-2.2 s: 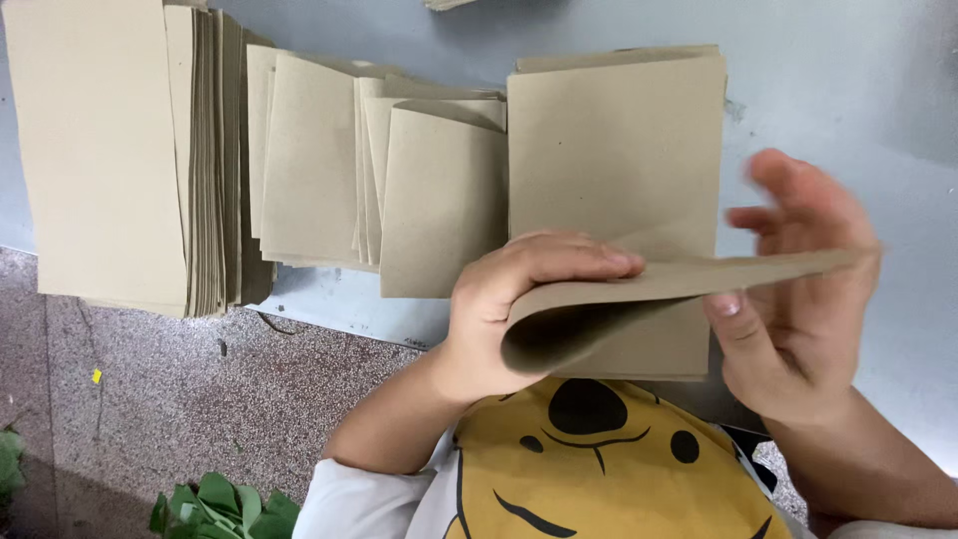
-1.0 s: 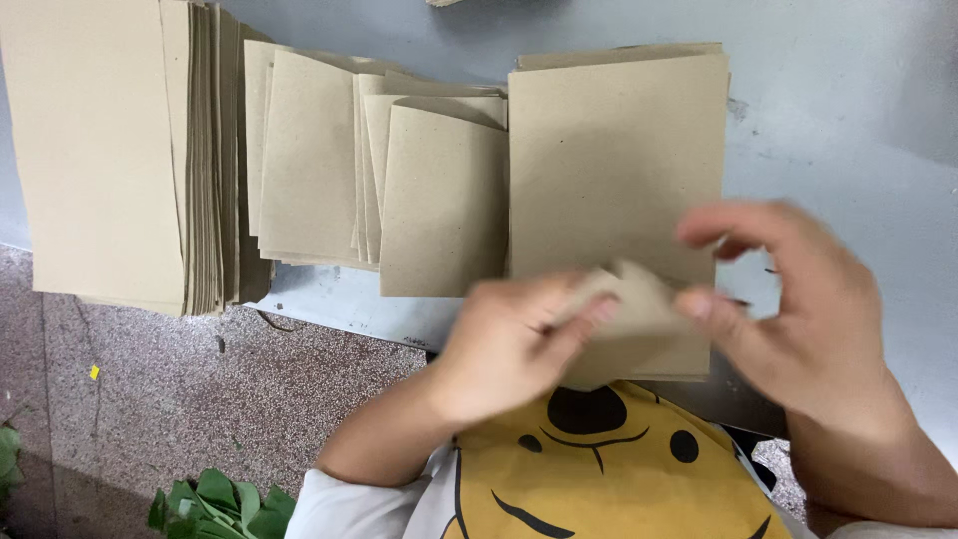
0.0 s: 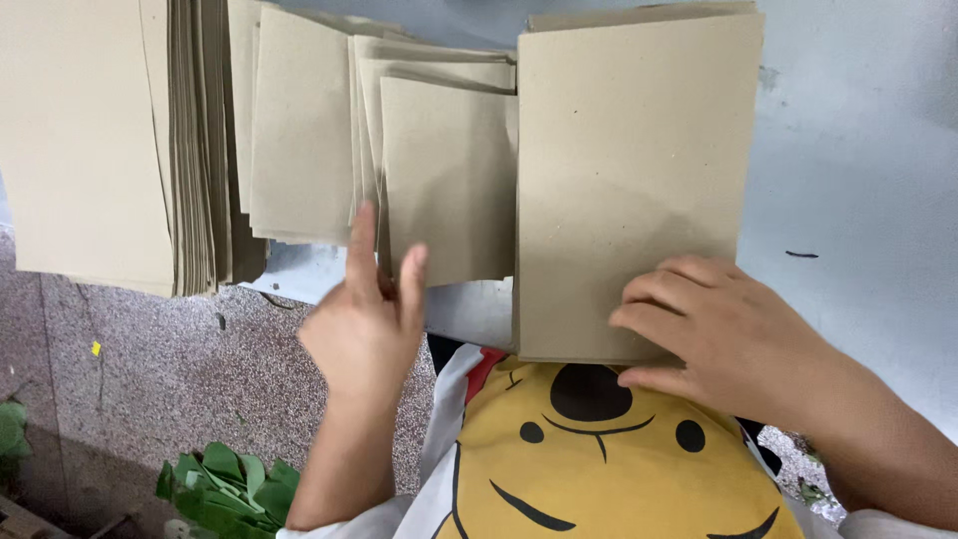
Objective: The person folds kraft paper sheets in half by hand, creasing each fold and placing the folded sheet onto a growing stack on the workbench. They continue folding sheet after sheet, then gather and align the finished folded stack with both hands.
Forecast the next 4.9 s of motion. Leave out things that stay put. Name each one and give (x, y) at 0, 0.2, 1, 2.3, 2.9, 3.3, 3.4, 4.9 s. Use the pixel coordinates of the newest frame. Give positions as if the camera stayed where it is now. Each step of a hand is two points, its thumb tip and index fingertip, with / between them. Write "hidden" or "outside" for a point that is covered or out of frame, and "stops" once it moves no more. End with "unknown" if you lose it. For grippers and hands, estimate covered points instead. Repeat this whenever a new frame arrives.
kraft paper sheet: (632, 192) (632, 192) (632, 192) (769, 272) (886, 241) (919, 178) (919, 169) (663, 93)
left hand: (411, 253)/(358, 215) (525, 266)/(507, 249) (603, 360)/(599, 351) (730, 360)/(668, 261) (800, 269)/(796, 235) (824, 212)/(820, 180) (826, 202)/(823, 167) (675, 151)/(693, 107)
right hand: (623, 379)/(621, 321) (657, 365)/(648, 311) (669, 375)/(666, 324) (782, 353)/(776, 336) (902, 249)/(895, 227) (914, 197)/(913, 172) (910, 189)/(906, 170) (796, 272)/(781, 209)

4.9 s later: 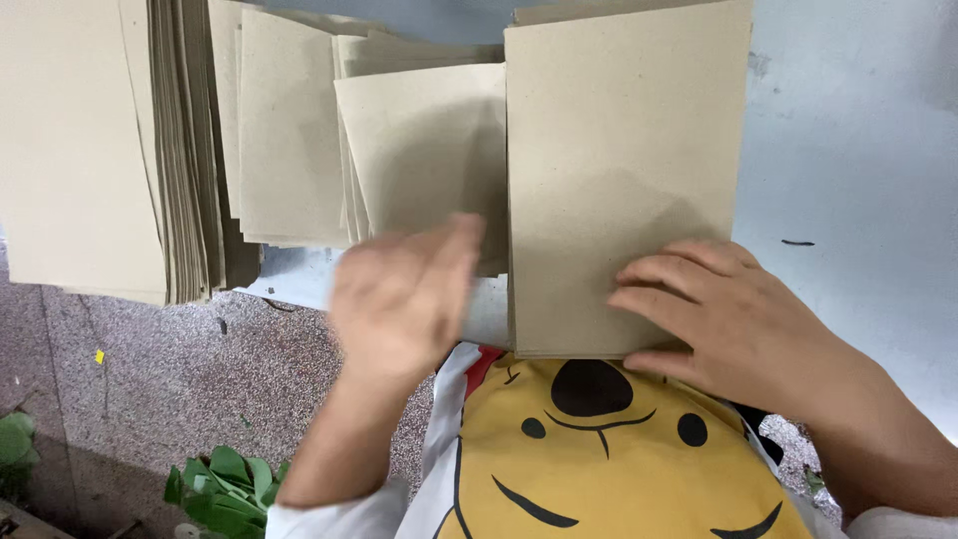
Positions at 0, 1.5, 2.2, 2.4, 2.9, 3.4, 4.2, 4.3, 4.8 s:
kraft paper sheet: (623, 183) (623, 183) (623, 183) (623, 183) (589, 208) (590, 241) (613, 309) (595, 308) (599, 357)
left hand: (459, 245)/(448, 205) (527, 373)/(537, 345) (520, 388)/(531, 362) (516, 384)/(529, 357) (528, 356)/(545, 333) (562, 308)/(532, 229) (540, 334)/(531, 291) (517, 309)/(510, 291) (521, 364)/(516, 353)
right hand: (631, 374)/(615, 298) (596, 381)/(587, 322) (603, 370)/(584, 322) (603, 367)/(584, 318) (604, 355)/(599, 334) (700, 278)/(714, 251) (670, 300)/(664, 283) (671, 299)/(676, 269) (661, 268)/(674, 272)

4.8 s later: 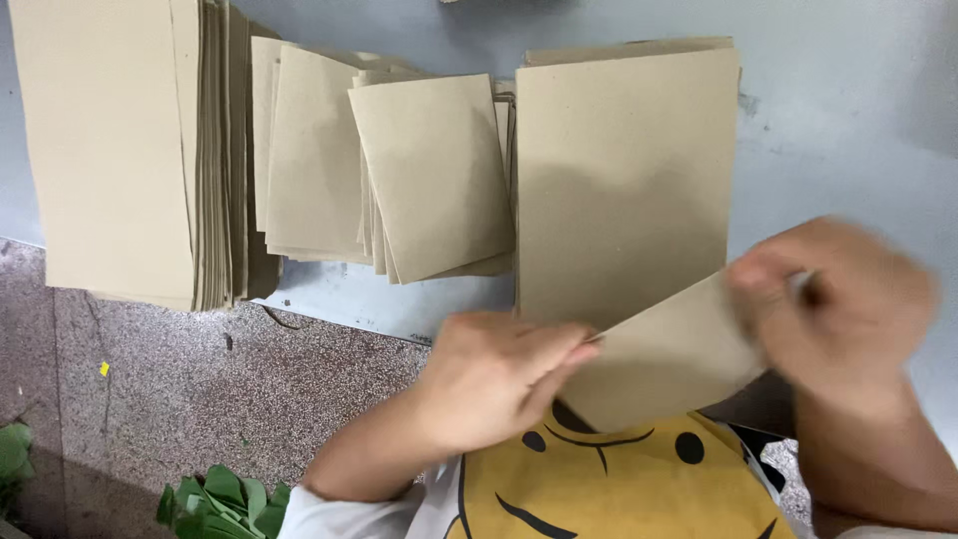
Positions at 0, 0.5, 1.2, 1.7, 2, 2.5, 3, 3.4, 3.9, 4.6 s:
kraft paper sheet: (659, 356) (453, 179) (453, 179) (453, 179) (453, 179) (453, 179) (453, 179) (453, 179) (453, 179) hidden
kraft paper sheet: (624, 195) (624, 195) (624, 195) (624, 195) (624, 195) (610, 202) (631, 256) (657, 258) (642, 305) (449, 183)
left hand: (582, 360)/(577, 347) (413, 235)/(365, 198) (572, 373)/(571, 346) (569, 376)/(563, 351) (556, 363)/(557, 349) (560, 349)/(558, 335) (602, 310)/(604, 238) (602, 296)/(593, 221) (592, 332)/(565, 331) (454, 234)/(383, 178)
right hand: (727, 263)/(739, 268) (629, 387)/(639, 341) (631, 377)/(637, 340) (627, 370)/(635, 341) (623, 366)/(622, 337) (608, 371)/(605, 322) (706, 283)/(726, 231) (712, 259)/(707, 235) (704, 193)/(714, 212) (644, 369)/(629, 315)

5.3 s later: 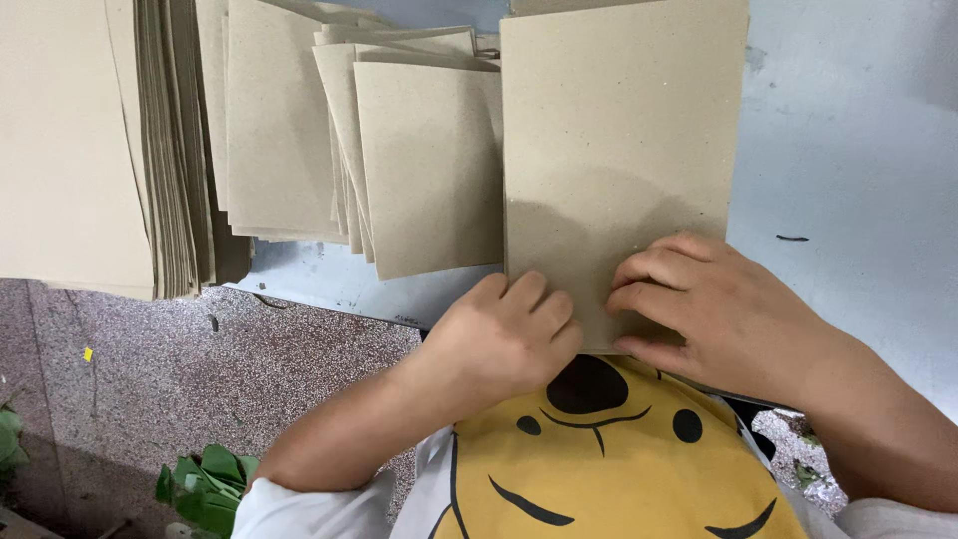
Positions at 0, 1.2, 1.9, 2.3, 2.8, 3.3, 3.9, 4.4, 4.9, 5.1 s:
kraft paper sheet: (620, 177) (605, 163) (639, 263) (631, 250) (597, 306) (514, 221) (420, 153) (395, 154) stops
left hand: (546, 350)/(541, 337) (566, 300)/(562, 257) (593, 280)/(587, 233) (585, 278)/(585, 235) (613, 330)/(578, 316) (369, 259)/(397, 273) (361, 217)/(354, 186) (507, 349)/(529, 315) (532, 350)/(536, 332) (522, 353)/(525, 340)
right hand: (628, 354)/(615, 308) (622, 324)/(614, 301) (691, 252)/(713, 204) (662, 249)/(670, 224) (611, 300)/(630, 263) (685, 212)/(716, 196) (611, 361)/(605, 312) (607, 353)/(596, 307) (599, 359)/(591, 310) (594, 360)/(586, 311)

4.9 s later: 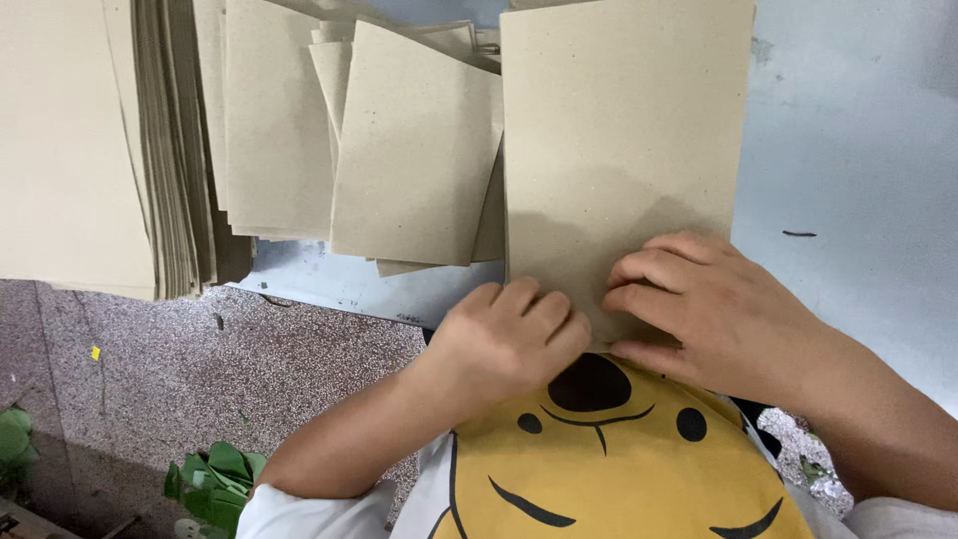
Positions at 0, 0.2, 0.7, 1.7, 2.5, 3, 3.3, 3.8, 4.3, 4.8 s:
kraft paper sheet: (623, 171) (623, 171) (617, 173) (663, 265) (629, 332) (438, 129) (410, 148) stops
left hand: (556, 348)/(559, 329) (545, 351)/(548, 338) (561, 331)/(564, 310) (603, 269)/(592, 241) (634, 355)/(601, 340) (337, 251)/(357, 228) (379, 224)/(294, 187) (559, 348)/(554, 330) (558, 336)/(544, 330) (570, 336)/(549, 329)
right hand: (623, 357)/(615, 306) (617, 357)/(610, 307) (611, 351)/(606, 300) (767, 276)/(747, 229) (623, 312)/(646, 293) (689, 271)/(727, 216) (624, 363)/(618, 316) (623, 355)/(615, 302) (626, 342)/(617, 298) (621, 345)/(614, 304)

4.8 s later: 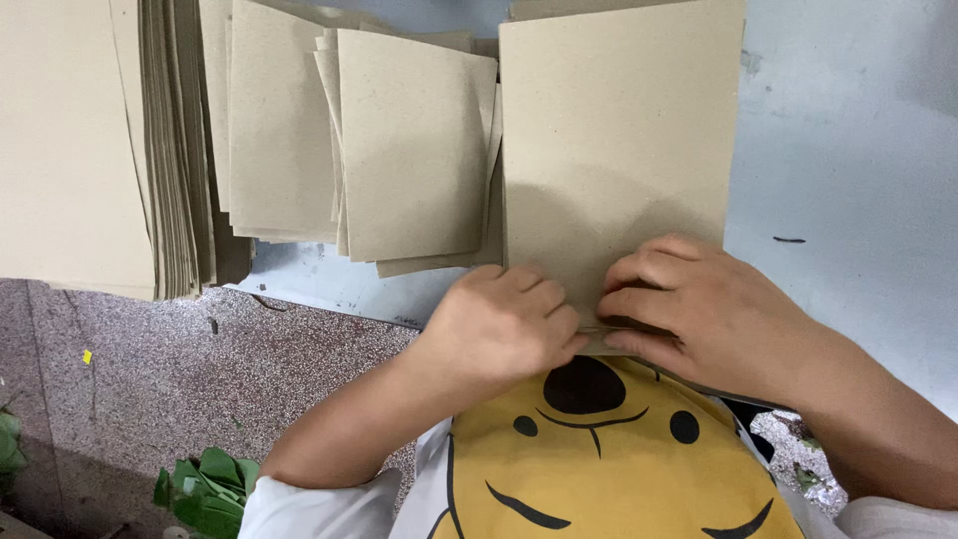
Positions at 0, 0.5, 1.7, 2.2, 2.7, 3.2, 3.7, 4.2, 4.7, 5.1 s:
kraft paper sheet: (617, 171) (619, 180) (657, 254) (651, 290) (631, 305) (639, 320) (400, 157) (416, 179) stops
kraft paper sheet: hidden hidden (606, 197) (606, 197) (606, 197) (606, 197) (606, 197) (606, 197) (606, 197) (608, 176)
left hand: (565, 342)/(545, 335) (562, 362)/(548, 335) (631, 290)/(557, 171) (613, 306)/(581, 254) (567, 302)/(537, 298) (506, 362)/(495, 364) (341, 231)/(325, 283) (539, 371)/(528, 346) (544, 381)/(531, 353) (575, 304)/(565, 278)
right hand: (616, 352)/(609, 312) (622, 374)/(610, 319) (704, 262)/(744, 182) (698, 281)/(722, 249) (726, 276)/(765, 216) (761, 221)/(776, 216) (620, 375)/(608, 328) (617, 351)/(608, 327) (615, 356)/(609, 327) (656, 323)/(641, 310)

